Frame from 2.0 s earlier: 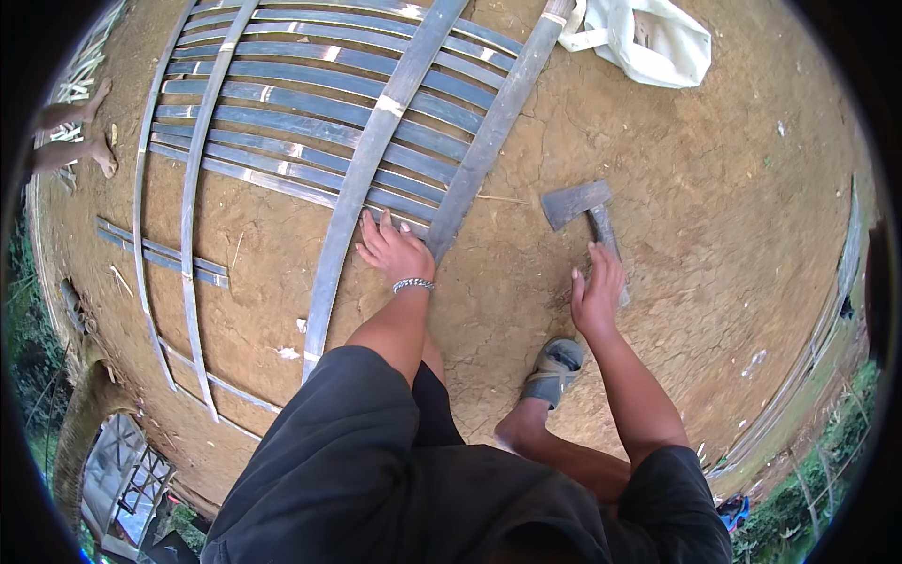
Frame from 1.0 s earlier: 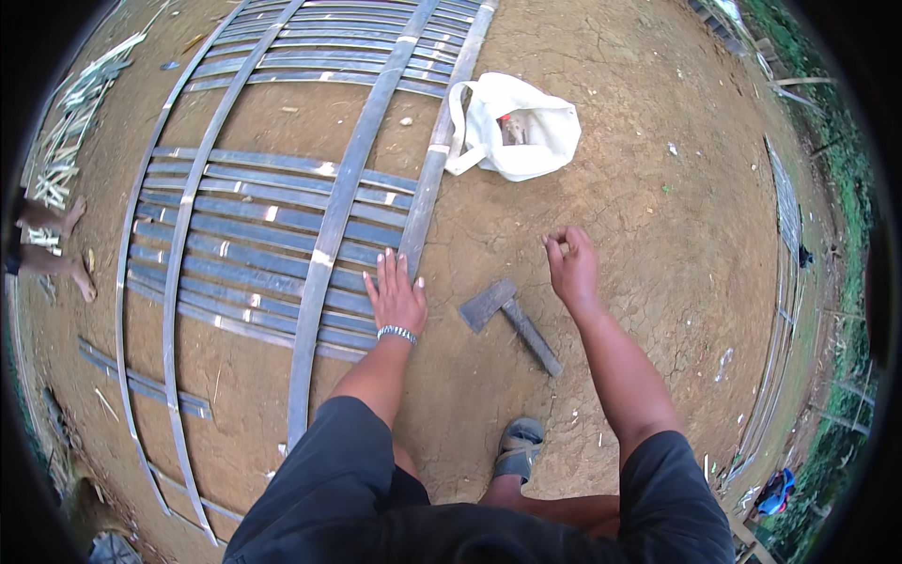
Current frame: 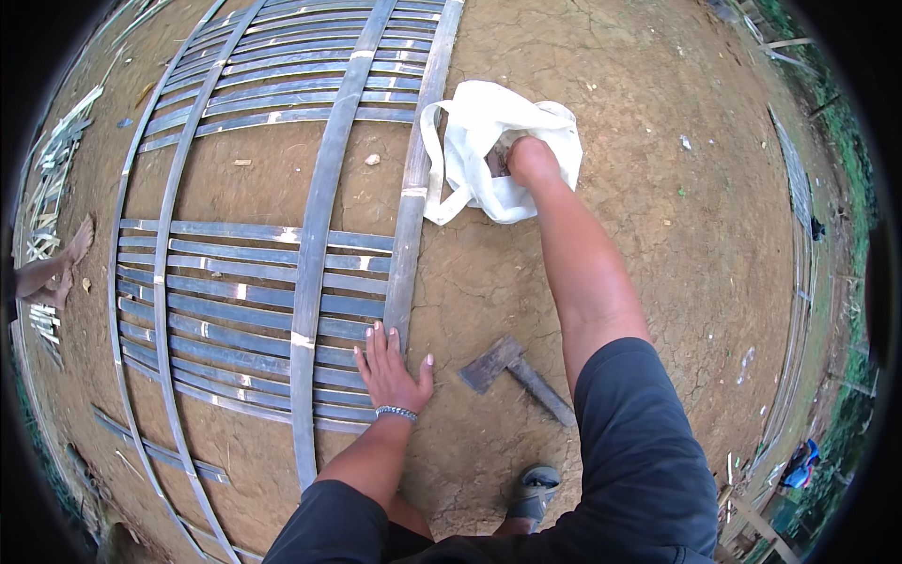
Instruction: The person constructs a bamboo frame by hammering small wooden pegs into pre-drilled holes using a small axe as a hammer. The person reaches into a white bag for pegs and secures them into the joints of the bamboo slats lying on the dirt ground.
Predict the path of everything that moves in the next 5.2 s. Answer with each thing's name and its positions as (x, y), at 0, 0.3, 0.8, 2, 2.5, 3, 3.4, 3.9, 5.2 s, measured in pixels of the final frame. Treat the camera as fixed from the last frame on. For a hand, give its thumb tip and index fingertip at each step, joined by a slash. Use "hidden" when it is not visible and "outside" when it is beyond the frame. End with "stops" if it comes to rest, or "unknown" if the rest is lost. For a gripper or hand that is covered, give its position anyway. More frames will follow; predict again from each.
small axe: (517, 371) (517, 371) (517, 371) (517, 371) (520, 365) (514, 365) (446, 466) (429, 468) (442, 465)
small thin peg: hidden hidden (502, 294) (390, 424) (392, 421) (392, 419) (392, 420) (389, 421) hidden
left hand: (427, 359)/(391, 329) (429, 361)/(390, 328) (403, 351)/(384, 326) (389, 427)/(385, 423) (390, 425)/(386, 421) (390, 423)/(387, 420) (389, 423)/(386, 420) (388, 424)/(384, 421) (353, 418)/(348, 415)
right hand: (515, 158)/(515, 159) (518, 161)/(518, 158) (498, 299)/(497, 305) (494, 420)/(499, 416) (537, 386)/(554, 362) (534, 392)/(547, 370) (443, 477)/(449, 474) (428, 480)/(434, 478) (441, 476)/(447, 473)

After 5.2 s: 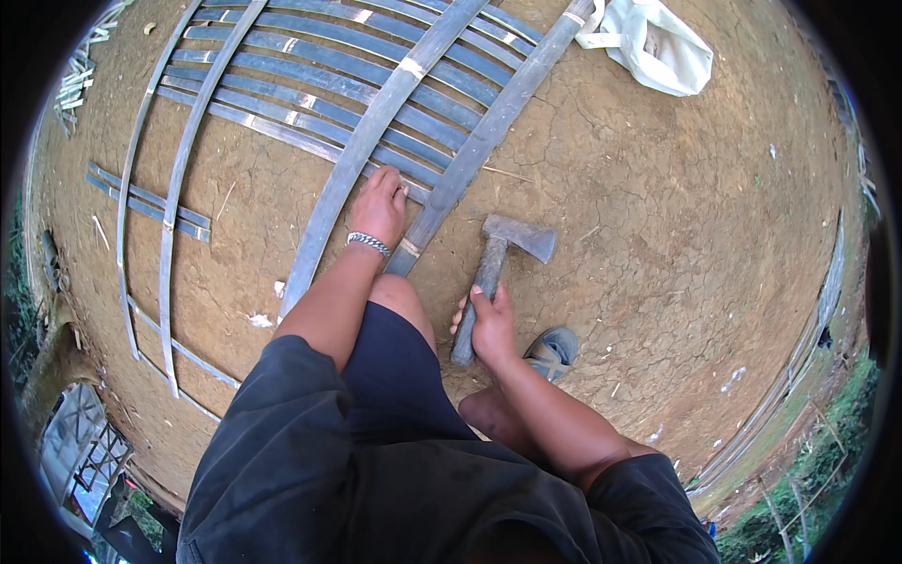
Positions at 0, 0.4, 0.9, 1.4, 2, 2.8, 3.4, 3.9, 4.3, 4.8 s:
small axe: (495, 259) (495, 260) (495, 258) (495, 256) (495, 255) (496, 256) (476, 243) (479, 244) (481, 239) (497, 238)
left hand: (402, 189)/(397, 184) (404, 190)/(400, 186) (403, 190)/(400, 186) (404, 190)/(400, 187) (402, 191)/(400, 183) (439, 209)/(434, 204) (439, 208)/(435, 205) (439, 208)/(434, 206) (436, 210)/(434, 205) (430, 211)/(433, 202)
right hand: (474, 287)/(478, 289) (475, 287)/(479, 290) (474, 288)/(480, 291) (476, 288)/(481, 291) (475, 289)/(481, 291) (477, 293)/(485, 285) (478, 290)/(495, 256) (478, 288)/(492, 253) (480, 281)/(491, 245) (490, 283)/(507, 248)

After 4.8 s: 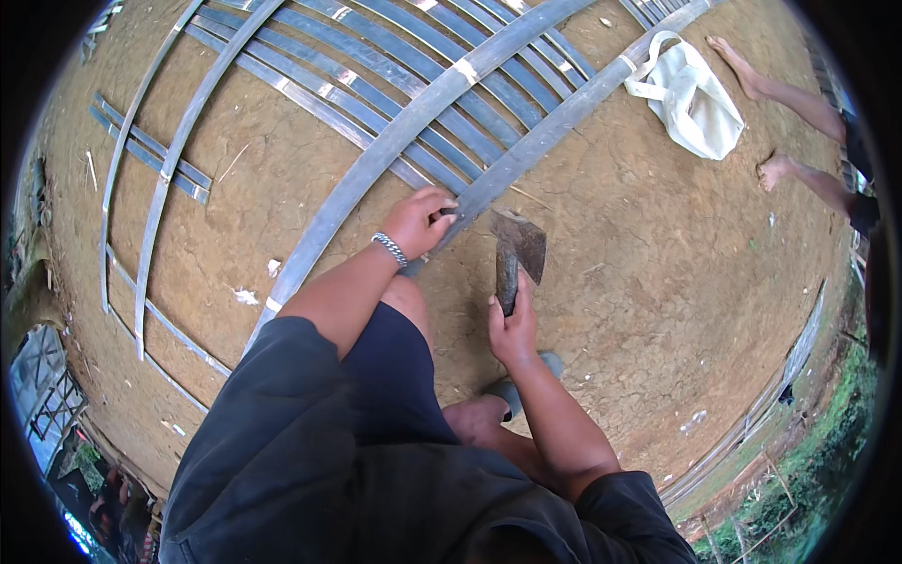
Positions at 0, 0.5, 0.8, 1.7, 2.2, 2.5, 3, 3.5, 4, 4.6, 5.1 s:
small axe: (510, 258) (522, 274) (503, 272) (499, 272) (493, 248) (511, 257) (521, 270) (494, 256) (496, 252) (514, 269) (501, 260)
left hand: (447, 218)/(452, 209) (429, 212)/(438, 192) (432, 219)/(438, 188) (450, 238)/(428, 172) unknown
right hand: (494, 299)/(517, 268) (507, 317)/(529, 287) (494, 317)/(513, 284) (493, 314)/(508, 284) (487, 293)/(501, 266) (495, 299)/(510, 274) (506, 314)/(525, 283) (487, 303)/(504, 271) (492, 299)/(507, 264) (503, 312)/(520, 287) (490, 307)/(508, 274)

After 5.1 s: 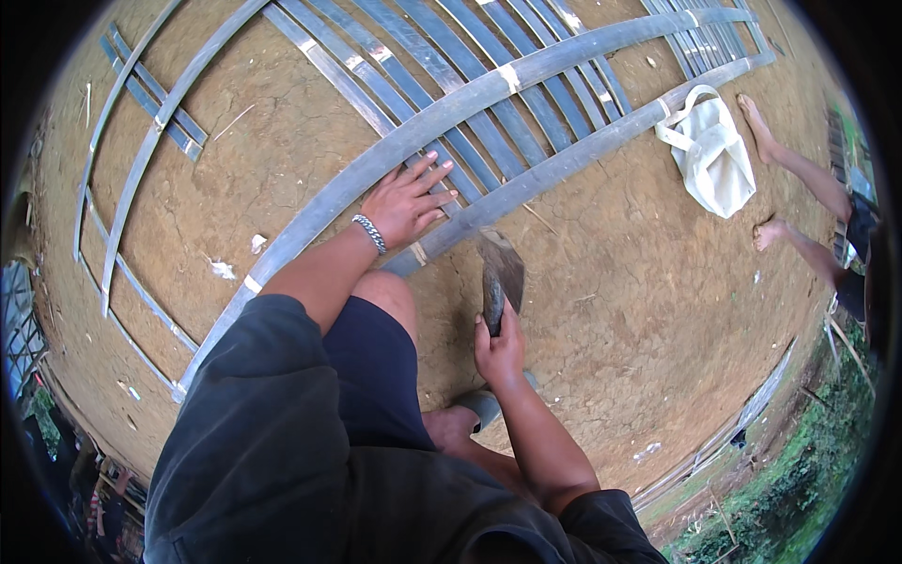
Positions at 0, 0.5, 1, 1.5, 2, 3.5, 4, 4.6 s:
small axe: (498, 275) (521, 289) (483, 262) (501, 274) (497, 283) (479, 303) (491, 264) (495, 302)
right hand: (479, 321)/(502, 290) (483, 312)/(503, 284) (479, 308)/(502, 277) (481, 317)/(502, 289) (481, 321)/(500, 291) (473, 345)/(487, 311) (481, 317)/(502, 281) (481, 318)/(502, 286)

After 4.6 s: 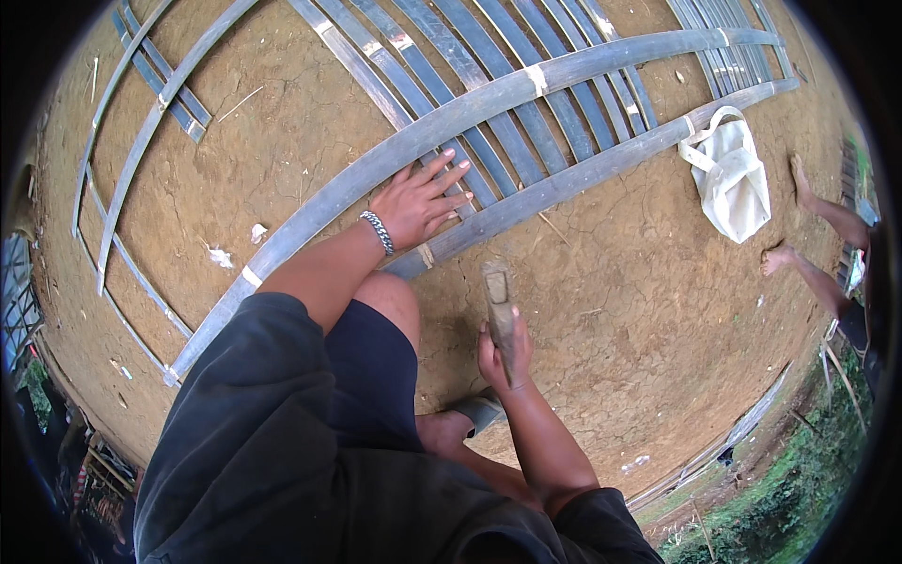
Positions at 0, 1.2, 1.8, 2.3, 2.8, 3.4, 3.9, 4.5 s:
small axe: (500, 312) (514, 309) (544, 288) (631, 312) (633, 320) (627, 311) (636, 349) (636, 349)
left hand: (443, 217)/(465, 200) (443, 218)/(465, 201) (440, 216)/(460, 198) (436, 224)/(444, 185) (436, 303)/(424, 234) (460, 314)/(441, 246) (440, 234)/(413, 199) (454, 156)/(451, 151)
right hand: (483, 326)/(508, 295) (493, 328)/(516, 296) (526, 326)/(553, 296) (615, 344)/(631, 314) (608, 349)/(619, 312) (610, 351)/(627, 312) (596, 302)/(605, 262) (497, 297)/(530, 261)

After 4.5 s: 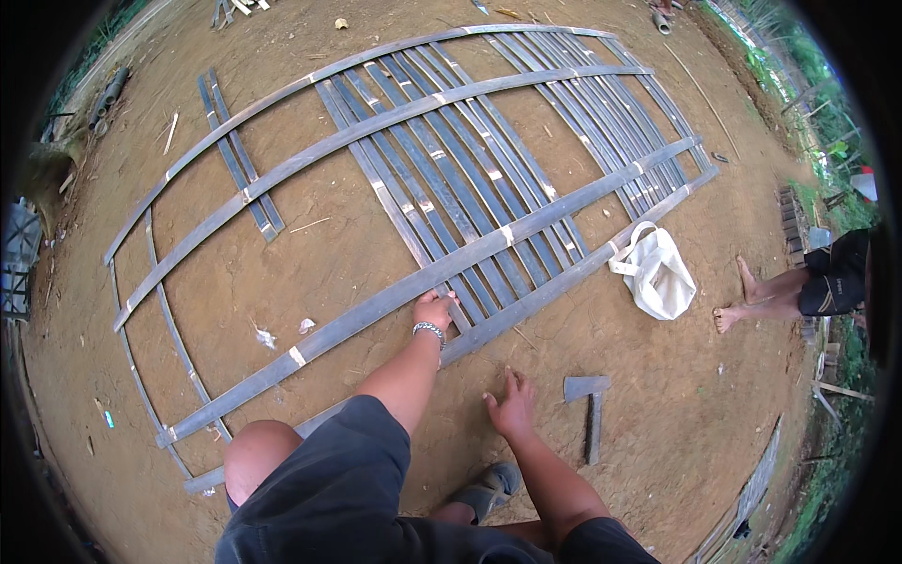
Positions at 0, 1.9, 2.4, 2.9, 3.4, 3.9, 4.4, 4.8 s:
right hand: (486, 397)/(509, 367) (460, 473)/(467, 419) (441, 435)/(448, 384) (435, 434)/(444, 383) (448, 427)/(456, 376) (451, 431)/(456, 380) (450, 419)/(457, 370) (452, 413)/(458, 367)

